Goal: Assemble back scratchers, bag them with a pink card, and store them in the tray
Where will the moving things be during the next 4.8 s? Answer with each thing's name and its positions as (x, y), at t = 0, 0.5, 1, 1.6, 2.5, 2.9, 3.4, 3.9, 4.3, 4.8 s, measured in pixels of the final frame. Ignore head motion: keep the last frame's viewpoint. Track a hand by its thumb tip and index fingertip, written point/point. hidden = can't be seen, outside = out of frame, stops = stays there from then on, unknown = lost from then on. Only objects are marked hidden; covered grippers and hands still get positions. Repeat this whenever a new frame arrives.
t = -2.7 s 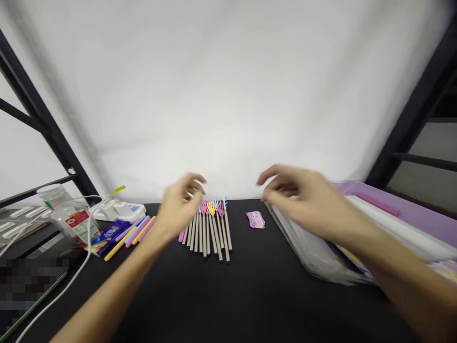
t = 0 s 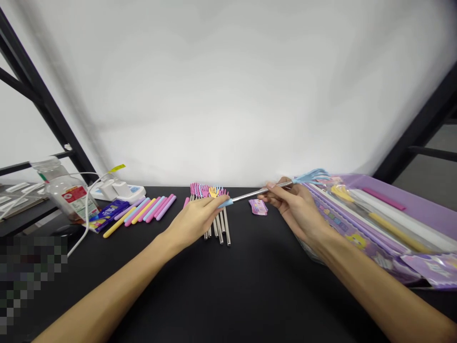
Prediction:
blue-claw telescopic back scratcher: (275, 187) (265, 203) (260, 203) (266, 201) (259, 189) (245, 183) (240, 181) (229, 179) (224, 177) (244, 186)
light blue handle grip: (221, 205) (227, 211) (226, 207) (240, 201) (184, 185) (163, 179) (139, 178) (115, 166) (105, 167) (171, 181)
left hand: (221, 210)/(229, 198) (227, 216)/(234, 206) (226, 211)/(232, 202) (241, 205)/(246, 196) (230, 195)/(226, 193) (210, 185)/(209, 178) (204, 180)/(200, 182) (217, 183)/(221, 177) (217, 183)/(215, 178) (215, 189)/(221, 179)
right hand: (269, 183)/(274, 191) (247, 201)/(255, 209) (267, 204)/(265, 208) (264, 204)/(266, 211) (275, 195)/(273, 195) (287, 187)/(285, 188) (293, 185)/(291, 186) (294, 185)/(291, 189) (298, 172)/(299, 186) (291, 177)/(296, 192)

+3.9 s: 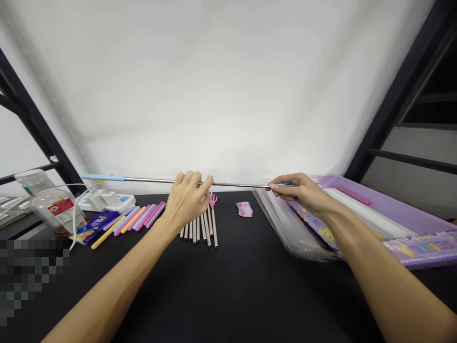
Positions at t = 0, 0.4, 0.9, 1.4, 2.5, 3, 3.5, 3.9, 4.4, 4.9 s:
blue-claw telescopic back scratcher: (213, 184) (209, 182) (228, 190) (248, 195) (218, 185) (217, 183) (237, 189) (250, 197) (228, 187) (223, 183)
light blue handle grip: (104, 177) (95, 178) (160, 189) (218, 194) (133, 180) (120, 178) (176, 183) (231, 198) (145, 182) (117, 177)
left hand: (204, 188)/(207, 182) (204, 189)/(202, 184) (203, 194)/(208, 184) (209, 201)/(214, 195) (205, 192)/(205, 181) (200, 192)/(199, 180) (202, 194)/(206, 184) (223, 201)/(229, 196) (204, 192)/(210, 182) (197, 186)/(197, 175)
right hand: (271, 187)/(270, 190) (276, 175)/(278, 188) (270, 180)/(275, 193) (256, 185)/(263, 201) (267, 180)/(278, 195) (277, 179)/(281, 191) (276, 182)/(281, 193) (261, 189)/(266, 200) (279, 181)/(286, 192) (294, 179)/(301, 191)

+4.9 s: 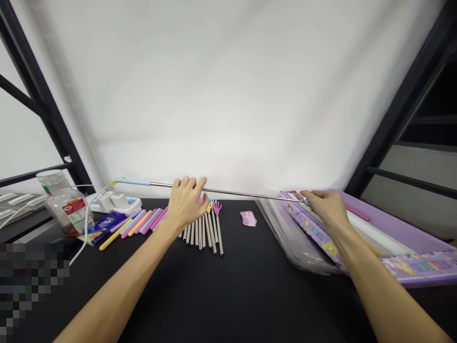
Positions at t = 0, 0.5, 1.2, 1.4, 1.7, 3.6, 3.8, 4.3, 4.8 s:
blue-claw telescopic back scratcher: (230, 192) (248, 194) (248, 212) (251, 215) (240, 200) (260, 226) (259, 223) (250, 222) (255, 228)
light blue handle grip: (132, 182) (185, 184) (230, 213) (233, 214) (222, 208) (236, 226) (235, 224) (227, 219) (230, 226)
clear plastic bag: hidden hidden hidden hidden hidden (280, 210) (280, 214) (282, 215) (267, 230)
left hand: (205, 194)/(206, 183) (195, 191)/(199, 183) (223, 214)/(232, 209) (225, 217)/(236, 212) (222, 212)/(226, 206) (232, 228)/(237, 222) (232, 226)/(237, 221) (222, 221)/(229, 217) (228, 228)/(234, 225)
right hand: (298, 191)/(305, 204) (290, 193)/(299, 206) (249, 204)/(261, 219) (251, 203)/(257, 215) (283, 200)/(285, 203) (274, 195)/(282, 199) (273, 198)/(276, 211) (275, 204)/(278, 205) (275, 199)/(275, 203)

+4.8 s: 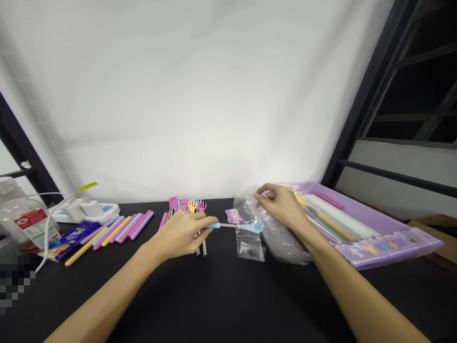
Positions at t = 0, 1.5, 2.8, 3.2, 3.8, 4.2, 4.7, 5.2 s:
blue-claw telescopic back scratcher: (237, 226) (232, 213) (229, 207) (228, 208) (230, 209) (234, 204) (245, 197) (252, 193)
light blue handle grip: (211, 226) (210, 219) (211, 214) (210, 220) (210, 223) (214, 220) (222, 218) (227, 210)
clear plastic bag: (249, 227) (247, 217) (255, 218) (240, 227) (243, 228) (265, 191) (258, 185) (252, 196)
left hand: (209, 228)/(216, 224) (210, 219)/(210, 215) (197, 219)/(208, 212) (213, 220)/(212, 218) (221, 224)/(223, 216) (224, 223)/(218, 218) (226, 229)/(226, 214) (224, 223)/(220, 233)
right hand: (255, 196)/(256, 199) (249, 192)/(260, 201) (251, 191)/(258, 203) (240, 200)/(240, 202) (236, 204)/(236, 204) (237, 202)/(236, 204) (238, 198)/(234, 200) (236, 205)/(235, 195)

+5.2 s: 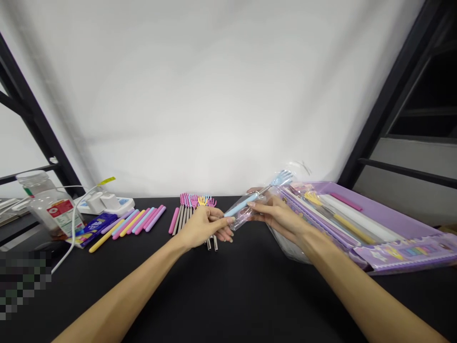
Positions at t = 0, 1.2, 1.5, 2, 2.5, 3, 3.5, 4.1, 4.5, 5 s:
blue-claw telescopic back scratcher: (266, 190) (255, 193) (241, 228) (233, 242) (231, 252) (232, 254) (234, 260) (236, 266) stops
light blue handle grip: (239, 207) (242, 216) (253, 269) (254, 286) (246, 299) (246, 301) (242, 308) (239, 313) stops
clear plastic bag: (266, 193) (251, 204) (251, 258) (248, 267) (240, 273) (239, 274) (240, 278) (240, 283) stops
small pink card: (243, 213) (243, 213) (243, 213) (243, 213) (243, 213) (243, 207) (239, 202) (240, 203) (238, 210) (237, 213)
left hand: (237, 219)/(232, 229) (241, 226)/(230, 219) (230, 206)/(230, 198) (225, 212)/(215, 187) (226, 223)/(220, 194) (228, 227)/(221, 196) (233, 231)/(228, 196) (240, 236)/(230, 191) stops
right hand: (249, 202)/(247, 192) (245, 198)/(242, 198) (235, 235)/(236, 235) (237, 221)/(243, 230) (247, 224)/(241, 208) (248, 216)/(242, 202) (243, 202)/(244, 200) (241, 203)/(245, 201) (239, 212)/(238, 198) (240, 204)/(239, 200)

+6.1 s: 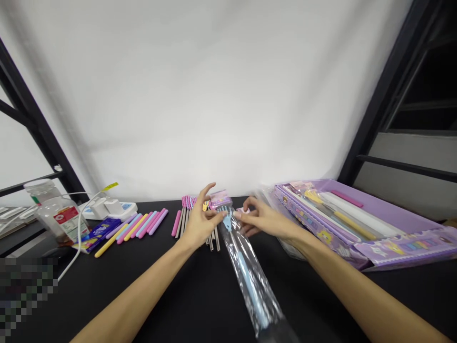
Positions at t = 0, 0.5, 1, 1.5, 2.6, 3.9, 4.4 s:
blue-claw telescopic back scratcher: (236, 246) (265, 185) (313, 199) hidden hidden hidden hidden
light blue handle grip: (252, 289) (294, 207) hidden hidden hidden hidden hidden
clear plastic bag: (247, 269) (284, 199) (326, 208) hidden hidden hidden hidden
small pink card: (219, 199) (243, 164) (301, 183) hidden hidden hidden hidden
pink-claw telescopic back scratcher: (217, 236) (217, 236) (217, 236) (217, 236) (222, 226) (260, 185) (260, 194)
left hand: (228, 211)/(214, 184) (249, 184)/(238, 169) (305, 230)/(320, 223) (258, 199)/(262, 200) (175, 206)/(175, 207) (206, 210)/(213, 201) (209, 213)/(216, 205)
right hand: (234, 215)/(245, 211) (273, 197)/(273, 190) (329, 217)/(324, 209) (286, 187)/(283, 188) (221, 233)/(218, 235) (233, 192)/(239, 192) (230, 204)/(237, 201)

